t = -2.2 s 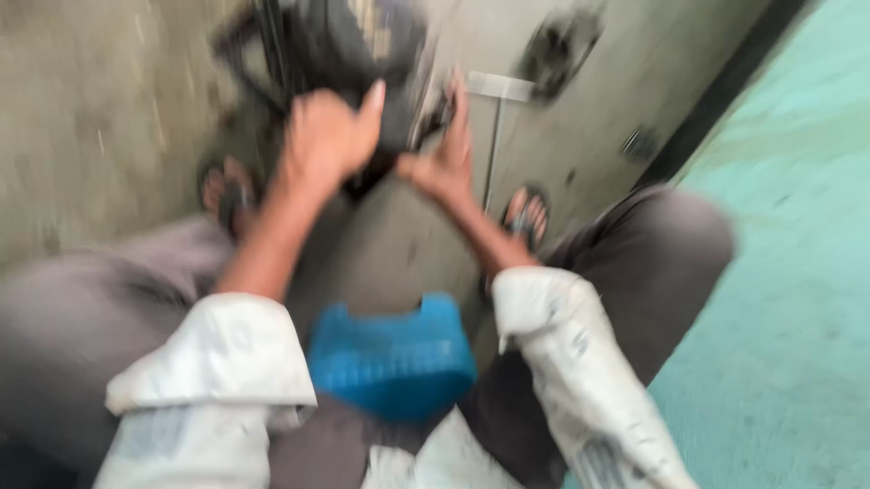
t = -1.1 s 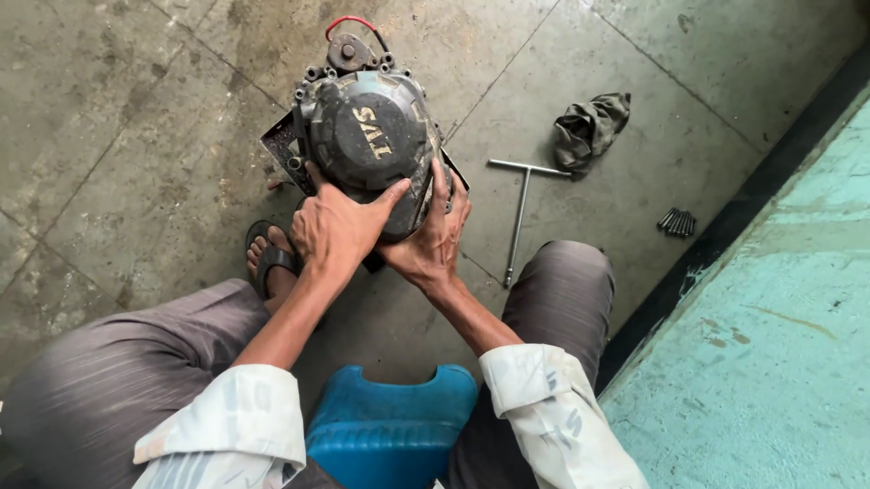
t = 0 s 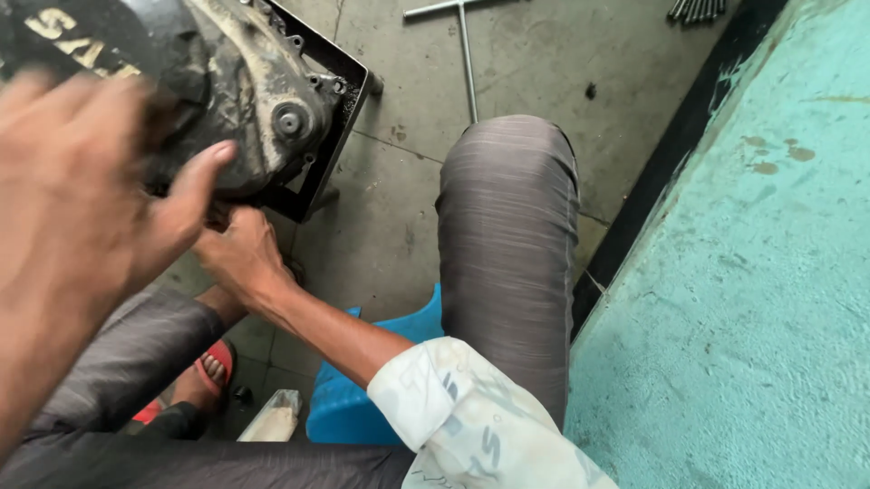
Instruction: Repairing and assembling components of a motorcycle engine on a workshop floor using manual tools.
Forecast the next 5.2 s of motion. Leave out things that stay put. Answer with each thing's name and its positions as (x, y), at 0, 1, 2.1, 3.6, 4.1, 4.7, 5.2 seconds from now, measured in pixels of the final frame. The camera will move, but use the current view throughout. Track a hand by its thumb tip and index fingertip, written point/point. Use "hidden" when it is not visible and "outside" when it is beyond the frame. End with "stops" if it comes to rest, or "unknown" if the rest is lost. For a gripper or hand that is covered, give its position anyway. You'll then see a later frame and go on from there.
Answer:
dark grey TVS engine cover: (143, 75) (213, 112) (221, 131) (286, 116) (267, 146) (252, 98) (235, 109)
left hand: (224, 147)/(149, 119) (318, 95)/(306, 76) (344, 107)/(309, 83) (419, 54)/(400, 40) unknown
right hand: (185, 213)/(191, 209) (351, 144)/(353, 139) (303, 138)/(333, 126) (315, 189)/(320, 172) (299, 186)/(301, 168) (305, 153)/(294, 146) (282, 158)/(309, 137)

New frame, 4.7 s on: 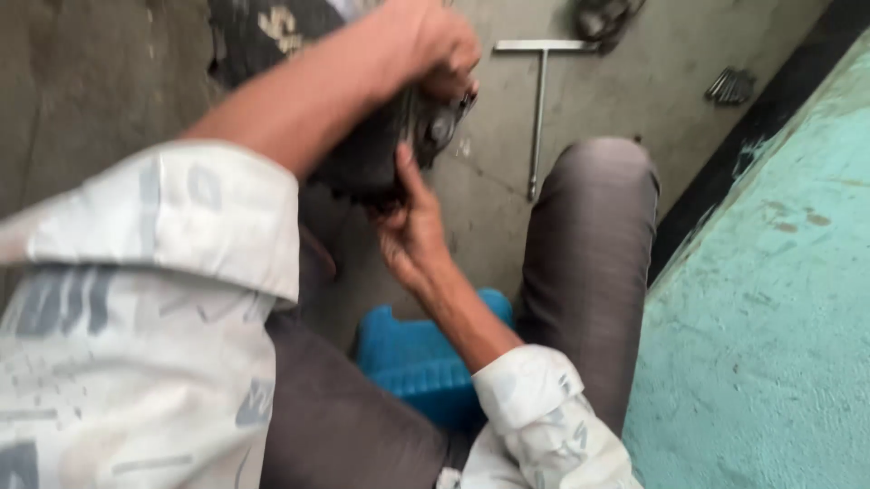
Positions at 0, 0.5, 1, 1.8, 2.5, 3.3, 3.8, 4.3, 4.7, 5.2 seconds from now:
dark grey TVS engine cover: (333, 82) (319, 85) (299, 67) (258, 73) (176, 136) (80, 247) outside outside outside (201, 81)
left hand: (480, 78)/(445, 58) (463, 93)/(434, 75) (478, 102)/(448, 77) (475, 96)/(455, 74) (487, 90)/(462, 71) (198, 91)/(213, 113) (177, 94)/(230, 115) outside outside outside
right hand: (406, 143)/(375, 135) (387, 142)/(393, 130) (424, 131)/(408, 118) (436, 116)/(423, 141) (435, 133)/(422, 156) (347, 14)/(371, 36) (354, 3)/(343, 19) outside unknown

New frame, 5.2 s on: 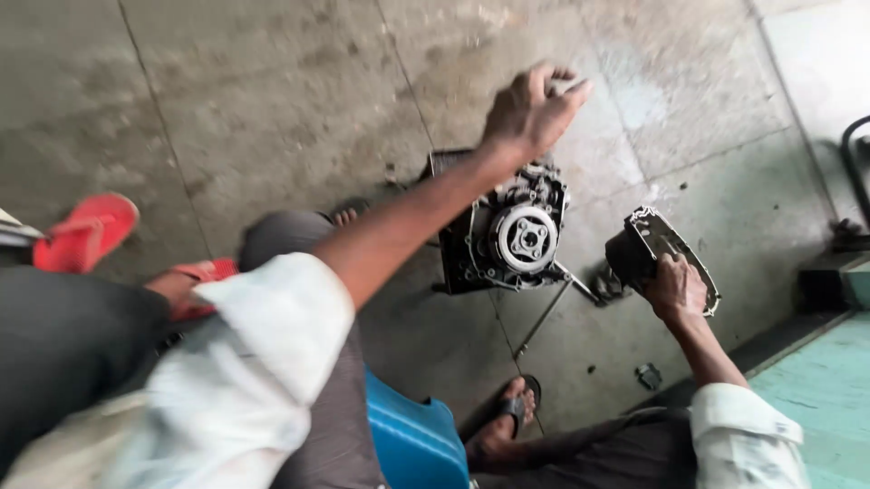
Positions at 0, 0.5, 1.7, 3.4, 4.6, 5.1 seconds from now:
dark grey TVS engine cover: (659, 258) (652, 217) (626, 243) stops
dirty olive rag: (612, 283) (612, 283) (612, 283) (479, 345) (584, 312) (473, 402)
left hand: (586, 90)/(566, 90) (538, 273)/(526, 231) outside (469, 371)/(478, 335) (463, 409)/(469, 397) (451, 481)/(462, 372)
right hand: (654, 282)/(672, 269) (656, 254)/(674, 246) (686, 373)/(680, 349) (524, 362)/(520, 336) (578, 312)/(591, 294) (508, 375)/(500, 342)

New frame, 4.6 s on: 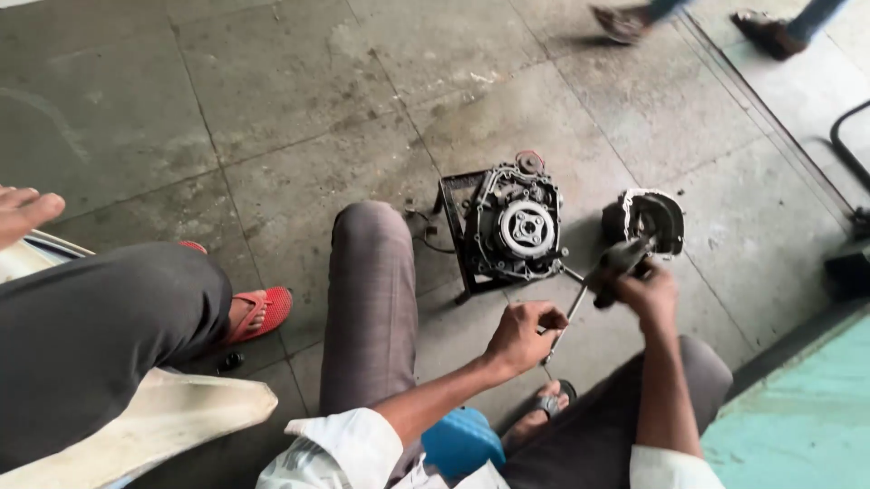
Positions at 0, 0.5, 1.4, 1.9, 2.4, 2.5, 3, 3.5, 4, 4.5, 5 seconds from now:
dirty olive rag: (618, 269) (549, 335) (525, 334) (506, 352) (510, 348) (511, 345) (497, 329) (494, 323) (492, 329) (483, 331) (481, 331)
left hand: (554, 325)/(556, 318) (555, 373)/(553, 290) (532, 362)/(532, 337) (532, 374)/(541, 350) (559, 386)/(549, 358) (557, 385)/(548, 361) (554, 381)/(550, 372) (549, 391)/(547, 370) (550, 398)/(547, 374) (552, 385)/(545, 377) (551, 387)/(544, 377)
right hand: (615, 272)/(621, 261) (574, 329)/(564, 310) (585, 270)/(586, 261) (569, 266)/(578, 258) (573, 263)/(583, 256) (572, 264)/(582, 255) (553, 275)/(564, 268) (556, 272)/(565, 267) (562, 269)/(570, 256) (569, 261)/(576, 258) (571, 264)/(578, 261)

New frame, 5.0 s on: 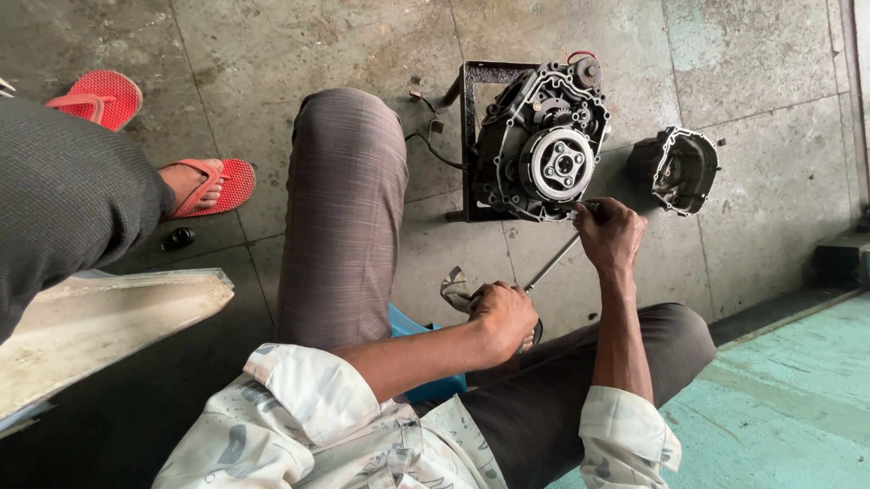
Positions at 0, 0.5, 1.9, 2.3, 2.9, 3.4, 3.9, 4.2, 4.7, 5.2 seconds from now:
left hand: (510, 331)/(505, 318) (513, 338)/(509, 323) (495, 331)/(491, 310) (510, 334)/(491, 310) (508, 331)/(498, 315) (499, 347)/(504, 319) (501, 346)/(505, 315) (512, 334)/(508, 320) (511, 347)/(508, 332) (512, 351)/(507, 328)
right hand: (579, 205)/(587, 203) (585, 209)/(592, 208) (565, 202)/(575, 198) (557, 203)/(570, 193) (565, 202)/(578, 202) (564, 201)/(571, 203) (568, 201)/(576, 203) (565, 205)/(573, 208) (558, 211)/(566, 205) (548, 206)/(561, 205)

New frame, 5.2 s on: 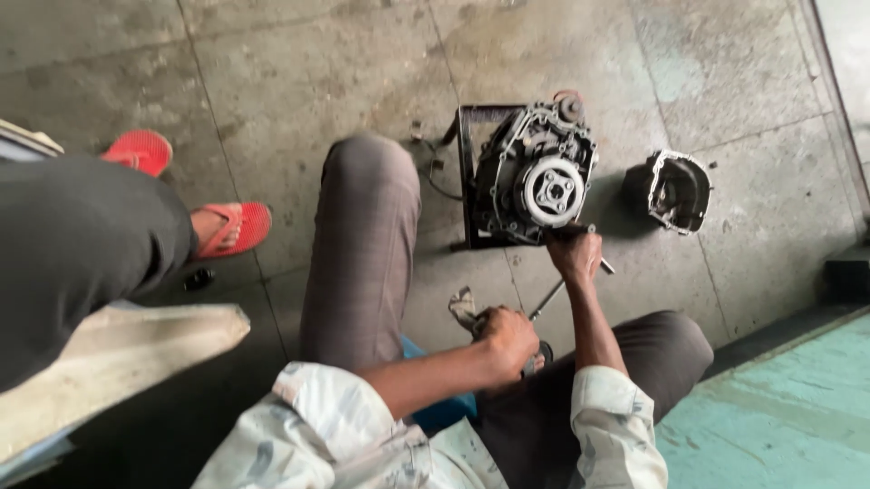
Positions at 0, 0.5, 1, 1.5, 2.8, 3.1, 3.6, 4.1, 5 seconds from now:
dirty olive rag: (469, 312) (459, 302) (472, 295) (438, 260) (464, 305) (464, 308) (450, 294) (439, 293) (494, 307)
steel T-handle socket wrench: hidden hidden hidden hidden hidden (430, 57) (430, 57) (642, 152) (474, 249)
left hand: (516, 364)/(511, 341) (510, 342)/(507, 335) (461, 310)/(447, 299) (466, 316)/(465, 304) (508, 346)/(506, 343) (506, 347)/(505, 340) (497, 333)/(494, 315) (488, 322)/(493, 308) (497, 299)/(488, 262)
right hand: (545, 224)/(557, 223) (603, 219)/(611, 215) (494, 295)/(501, 242) (557, 189)/(562, 170) (546, 227)/(553, 218) (540, 231)/(552, 221) (576, 222)/(582, 213) (710, 163)/(673, 126) (487, 364)/(492, 350)

